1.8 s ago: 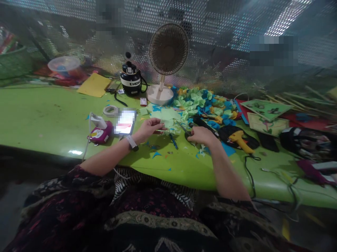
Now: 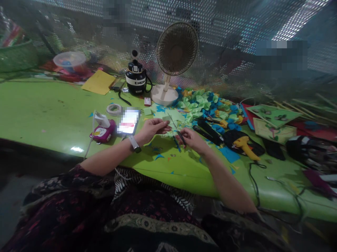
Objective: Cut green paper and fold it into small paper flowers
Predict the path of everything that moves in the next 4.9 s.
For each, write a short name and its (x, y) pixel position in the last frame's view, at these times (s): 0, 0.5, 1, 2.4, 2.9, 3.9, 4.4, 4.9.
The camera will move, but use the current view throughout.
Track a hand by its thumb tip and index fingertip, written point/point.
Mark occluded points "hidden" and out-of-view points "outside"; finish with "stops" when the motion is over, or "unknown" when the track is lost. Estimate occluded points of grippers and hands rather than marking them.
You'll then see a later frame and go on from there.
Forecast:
black-handled scissors: (179, 133) (178, 131) (178, 131) (179, 133) (179, 129) (189, 133) stops
small folded green paper: (171, 126) (171, 126) (170, 124) (166, 123) (166, 122) (165, 125) (164, 125) (161, 122)
left hand: (169, 122)/(167, 125) (169, 122)/(166, 126) (167, 119)/(166, 123) (167, 117)/(163, 121) (167, 117)/(162, 122) (169, 121)/(167, 118) (167, 120)/(163, 116) (166, 122)/(163, 119)
right hand: (173, 138)/(179, 137) (173, 136)/(181, 137) (173, 136)/(181, 138) (174, 137)/(182, 139) (175, 134)/(183, 137) (187, 129)/(184, 132) unknown

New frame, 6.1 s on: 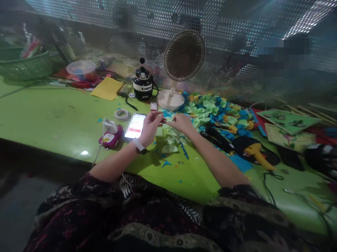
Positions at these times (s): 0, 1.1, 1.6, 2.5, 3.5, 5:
small folded green paper: (166, 119) (176, 133) (179, 136) (179, 136) (179, 138) (177, 139)
left hand: (164, 115)/(161, 114) (176, 132)/(173, 133) (182, 138)/(179, 138) (182, 138)/(177, 140) (181, 136)/(175, 140) (180, 137)/(175, 139)
right hand: (168, 123)/(173, 123) (179, 139)/(176, 135) (181, 135)/(181, 136) (182, 135)/(183, 136) (179, 137)/(184, 142) (181, 142)/(179, 142)

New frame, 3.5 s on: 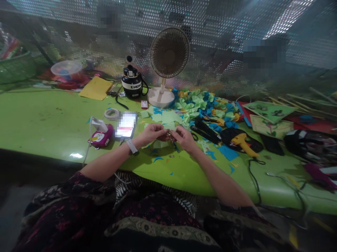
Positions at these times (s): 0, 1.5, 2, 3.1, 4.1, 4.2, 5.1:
left hand: (170, 131)/(165, 135) (169, 132)/(165, 134) (169, 131)/(169, 127) (171, 135)/(170, 124) (170, 138)/(172, 128) (170, 138)/(172, 128) (172, 135)/(169, 138)

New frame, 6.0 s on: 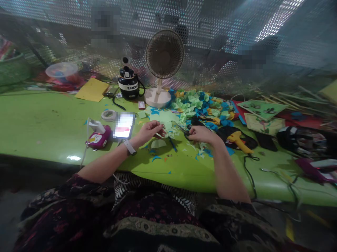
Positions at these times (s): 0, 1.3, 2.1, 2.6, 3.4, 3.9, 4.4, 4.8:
black-handled scissors: (185, 131) (168, 130) (169, 130) (169, 130) (169, 130) (169, 130) (169, 130) (180, 125)
small folded green paper: (163, 128) (163, 125) (163, 124) (163, 123) (161, 122) stops
left hand: (165, 125)/(162, 130) (163, 122)/(161, 126) (163, 121)/(160, 125) (163, 121)/(160, 125) (161, 119)/(159, 123) stops
right hand: (188, 139)/(190, 137) (167, 138)/(171, 137) (165, 137)/(172, 137) (166, 137)/(172, 137) (166, 135)/(173, 137) (165, 135)/(173, 138) (166, 135)/(173, 137) (179, 130)/(184, 132)

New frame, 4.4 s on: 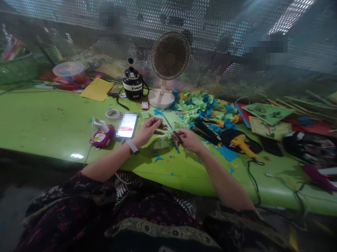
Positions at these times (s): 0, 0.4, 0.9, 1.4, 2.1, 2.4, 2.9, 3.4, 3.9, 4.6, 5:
black-handled scissors: (173, 131) (183, 127) (186, 130) stops
small folded green paper: (164, 122) (163, 123) (162, 125) (161, 129) (168, 129) (170, 131) (172, 130) (169, 135) (167, 132) (170, 129) (170, 128)
left hand: (164, 120)/(161, 123) (164, 120)/(162, 121) (162, 120)/(163, 122) (159, 129)/(168, 119) (168, 129)/(170, 125) (168, 129)/(167, 129) (166, 125)/(167, 128) (161, 148)/(160, 143) (164, 135)/(163, 135) (170, 132)/(168, 126) (170, 134)/(169, 125)
right hand: (169, 136)/(176, 139) (182, 132)/(187, 133) (187, 135)/(191, 135) (189, 135)/(193, 135) (167, 134)/(167, 135) (170, 131)/(171, 133) (177, 126)/(178, 129) (169, 134)/(172, 137) (169, 136)/(171, 139) (173, 131)/(175, 133) (174, 130)/(176, 133)

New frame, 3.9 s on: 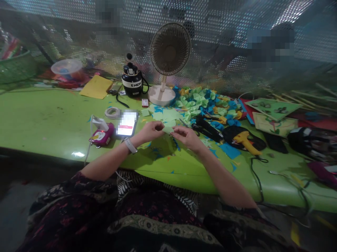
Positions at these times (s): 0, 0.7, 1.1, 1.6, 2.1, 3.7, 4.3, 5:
small folded green paper: (168, 130) (170, 126) (170, 126) (166, 126) (166, 125) (162, 121) (163, 123) (170, 130)
left hand: (165, 133)/(164, 132) (170, 129)/(169, 123) (171, 132)/(169, 123) (165, 123)/(162, 123) (165, 123)/(162, 123) (164, 123)/(161, 121) (165, 124)/(161, 121) (174, 134)/(173, 132)
right hand: (170, 134)/(172, 136) (174, 128)/(176, 131) (174, 128)/(177, 131) (172, 136)/(179, 141) (171, 139)/(180, 143) (247, 123)/(246, 122) (172, 136)/(177, 136) (174, 132)/(175, 132)

